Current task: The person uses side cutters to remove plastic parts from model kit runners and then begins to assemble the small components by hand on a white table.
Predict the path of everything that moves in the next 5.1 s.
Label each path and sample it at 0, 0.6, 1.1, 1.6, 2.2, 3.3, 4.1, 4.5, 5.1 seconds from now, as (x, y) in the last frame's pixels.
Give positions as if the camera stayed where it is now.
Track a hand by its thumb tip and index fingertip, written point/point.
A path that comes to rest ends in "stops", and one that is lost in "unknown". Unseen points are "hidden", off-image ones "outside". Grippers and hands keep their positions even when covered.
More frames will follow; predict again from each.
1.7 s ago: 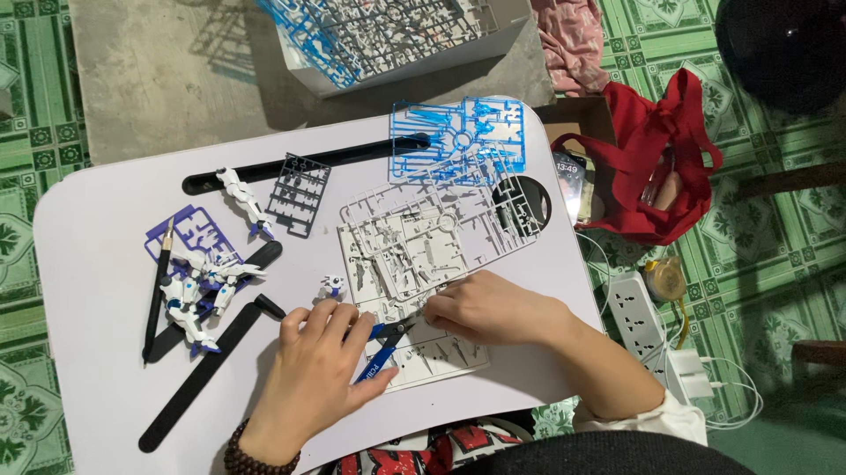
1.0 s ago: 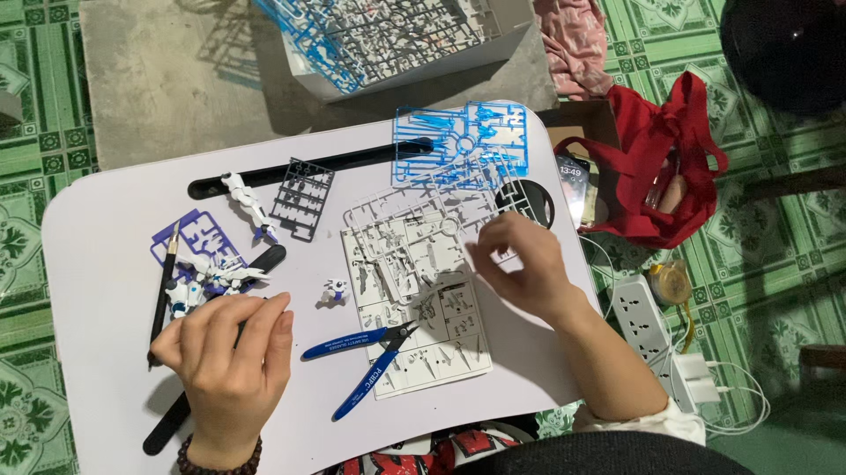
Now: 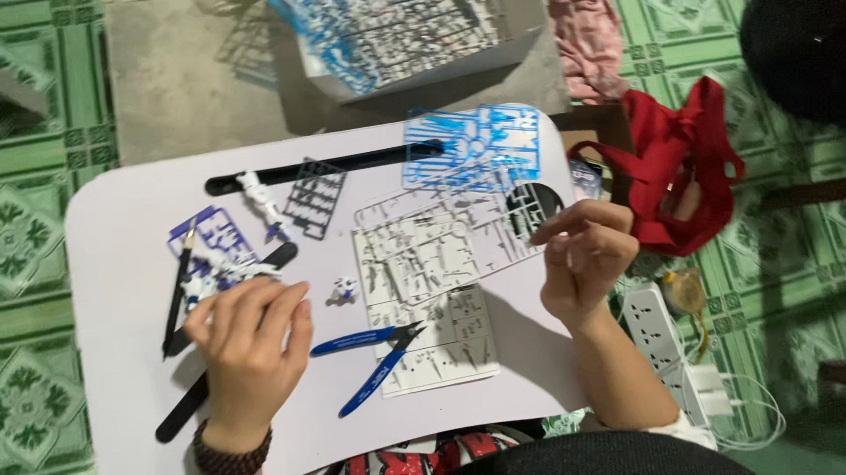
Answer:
small dark grey runner: (313, 198) (313, 198) (313, 198) (313, 198) (313, 198) (313, 198) (323, 189) (350, 180) (430, 289)
large white runner: (457, 227) (457, 227) (457, 227) (461, 225) (464, 214) (462, 211) (450, 226) stops
left hand: (303, 296)/(306, 289) (327, 301)/(339, 285) (350, 311)/(346, 280) (404, 335)/(385, 299) (408, 319)/(374, 269) (408, 323)/(374, 268) (339, 210)/(297, 156) (378, 220)/(344, 161) (398, 307)/(399, 285)
right hand: (565, 236)/(574, 247) (543, 225)/(534, 231) (454, 296)/(450, 274) (440, 295)/(446, 288) (465, 263)/(463, 265) (464, 264)/(458, 265) (433, 287)/(431, 288) (443, 280)/(433, 274) (453, 312)/(436, 309)

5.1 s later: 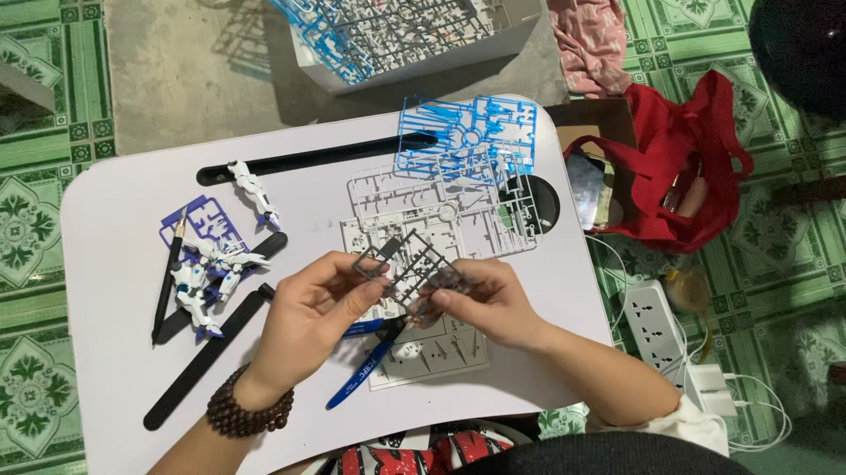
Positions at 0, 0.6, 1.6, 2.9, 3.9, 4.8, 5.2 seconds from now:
blue-handled side cutters: (374, 343) (374, 343) (354, 320) (359, 327) (362, 308) (350, 298) (353, 296)
small dark grey runner: (412, 274) (409, 277) (413, 255) (396, 284) (408, 255) (409, 266) (408, 268)
left hand: (379, 291)/(381, 270) (375, 290)/(365, 245) (334, 339)/(376, 315) (349, 348)/(369, 315) (362, 321)/(343, 284) (345, 310)/(364, 284) (346, 312)/(365, 286)
right hand: (435, 298)/(420, 296) (425, 306)/(409, 274) (431, 283)/(426, 241) (419, 298)/(398, 257) (426, 281)/(424, 231) (412, 299)/(424, 227) (409, 306)/(424, 229)

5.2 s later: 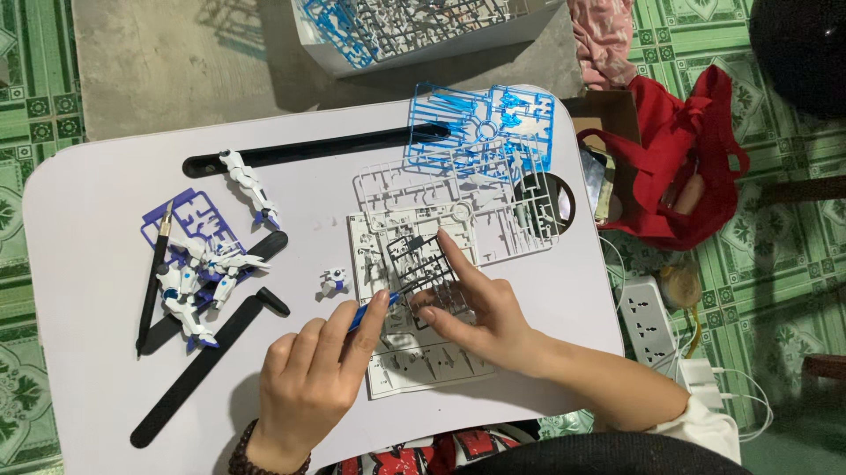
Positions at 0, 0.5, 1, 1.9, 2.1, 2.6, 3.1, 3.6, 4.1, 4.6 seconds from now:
blue-handled side cutters: (370, 309) (367, 316) (359, 319) (345, 314) (375, 344) (381, 357) (415, 389) stops
small dark grey runner: (426, 274) (428, 279) (421, 281) (413, 272) (423, 257) (415, 278) (411, 292) (408, 307) (403, 311) (411, 314)
left hand: (360, 323)/(382, 296) (361, 321)/(381, 300) (356, 325)/(380, 299) (353, 355)/(343, 291) (371, 380)/(364, 315) (395, 369)/(383, 313) (382, 332)/(362, 283) (386, 318)/(395, 310) (389, 322)/(392, 308) (397, 328)/(397, 307)
right hand: (427, 315)/(443, 232) (426, 326)/(448, 250) (426, 325)/(441, 251) (437, 295)/(428, 261) (445, 283)/(439, 260) (435, 295)/(437, 271) (423, 304)/(424, 299) (417, 306)/(420, 312) (418, 317)/(422, 320) (418, 314)/(414, 310)

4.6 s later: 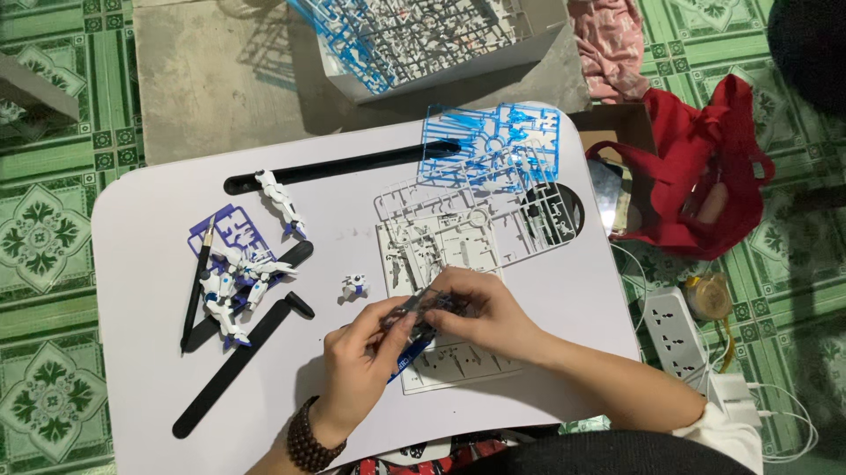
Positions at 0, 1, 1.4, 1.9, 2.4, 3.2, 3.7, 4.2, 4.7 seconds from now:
blue-handled side cutters: (412, 348) (412, 348) (412, 348) (412, 348) (412, 348) (414, 331) (415, 358) (419, 387) (356, 408)
small dark grey runner: (420, 311) (425, 333) (424, 335) (461, 271) (436, 277) (457, 254) (503, 215) (503, 207) (476, 230)
tiny dark grey plastic part: hidden hidden hidden (376, 309) (398, 302) hidden hidden hidden hidden
left hand: (408, 324)/(408, 305) (416, 345)/(421, 334) (414, 336)/(420, 333) (370, 319)/(375, 308) (392, 312)/(395, 303) (420, 386)/(391, 325) (409, 399)/(402, 336) (412, 428)/(410, 364) (366, 398)/(416, 349)
right hand: (426, 311)/(423, 308) (431, 341)/(421, 329) (427, 338)/(419, 328) (466, 278)/(461, 248) (443, 306)/(442, 249) (452, 289)/(468, 218) (489, 249)/(533, 182) (497, 237)/(537, 176) (471, 256)/(494, 192)

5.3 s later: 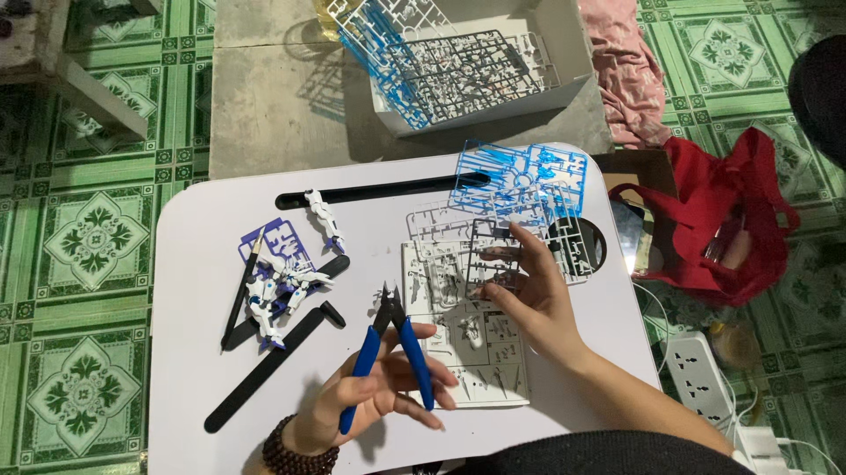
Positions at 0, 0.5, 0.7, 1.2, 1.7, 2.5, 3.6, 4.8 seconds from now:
blue-handled side cutters: (389, 338) (358, 325) (358, 323) (346, 323) (319, 322) (368, 296) (326, 313) (360, 309)
small dark grey runner: (498, 260) (496, 260) (496, 259) (495, 261) (492, 261) (488, 259) (536, 226) (489, 254)
left hand: (379, 369)/(433, 329) (357, 354)/(406, 321) (364, 348)/(402, 328) (357, 343)/(388, 347) (344, 337)/(366, 343) (359, 329)/(366, 342) (334, 361)/(373, 307) (374, 355)/(391, 316)
right hand: (491, 287)/(510, 224) (490, 290)/(508, 229) (490, 290)/(509, 228) (488, 291)/(507, 229) (487, 292)/(504, 230) (484, 289)/(507, 226) (521, 249)/(546, 215) (490, 281)/(479, 253)

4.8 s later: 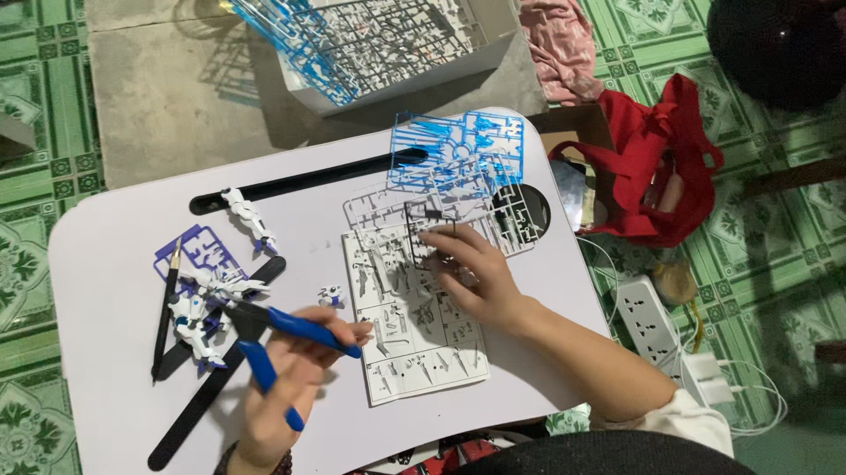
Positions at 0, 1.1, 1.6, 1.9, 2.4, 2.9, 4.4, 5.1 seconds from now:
blue-handled side cutters: (268, 336) (401, 391) (291, 358) (376, 380) (411, 389) (404, 381) (397, 404) (396, 382)
small dark grey runner: (432, 236) (412, 236) (435, 222) (415, 236) (420, 227) (435, 224) (457, 221) (467, 197)
paper instruction booklet: (415, 313) (409, 330) stops
left hand: (317, 367)/(333, 320) (387, 420)/(387, 357) (325, 361)/(344, 367) (386, 392)/(381, 377) (403, 419)/(402, 368) (407, 400)/(398, 365) (389, 410)/(383, 391) (391, 401)/(391, 341)
right hand: (438, 264)/(421, 237) (412, 277)/(401, 226) (429, 265)/(431, 212) (422, 305)/(414, 233) (429, 279)/(418, 225) (432, 264)/(431, 221) (446, 251)/(459, 203) (454, 232)/(475, 183)

